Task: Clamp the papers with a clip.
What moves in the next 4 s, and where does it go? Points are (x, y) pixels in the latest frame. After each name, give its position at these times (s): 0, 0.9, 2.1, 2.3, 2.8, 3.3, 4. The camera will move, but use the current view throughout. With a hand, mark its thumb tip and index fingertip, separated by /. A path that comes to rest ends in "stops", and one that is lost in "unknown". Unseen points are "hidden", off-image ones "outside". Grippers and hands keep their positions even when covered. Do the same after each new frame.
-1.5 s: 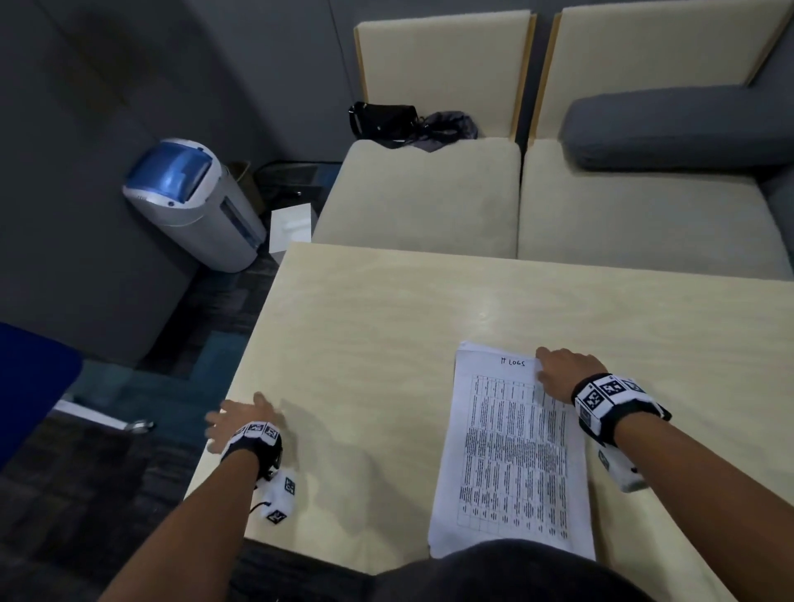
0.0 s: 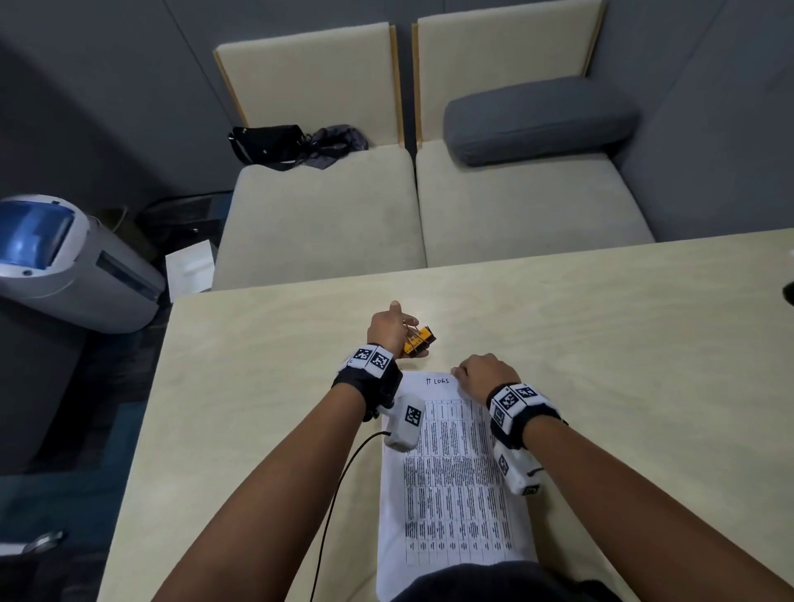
orange binder clip: (419, 340) (422, 344) (446, 363) (447, 371) (451, 360) (436, 380) (427, 374)
left hand: (396, 304)/(419, 328) (397, 301)/(419, 326) (437, 307)/(435, 338) (442, 314)/(435, 347) (424, 326)/(421, 324) (431, 336)/(428, 346) (392, 412)/(374, 415)
right hand: (455, 367)/(466, 382) (454, 372)/(463, 377) (453, 385)/(460, 379) (453, 390)/(461, 383) (458, 384)/(471, 360) (453, 390)/(468, 358) (475, 387)/(478, 380)

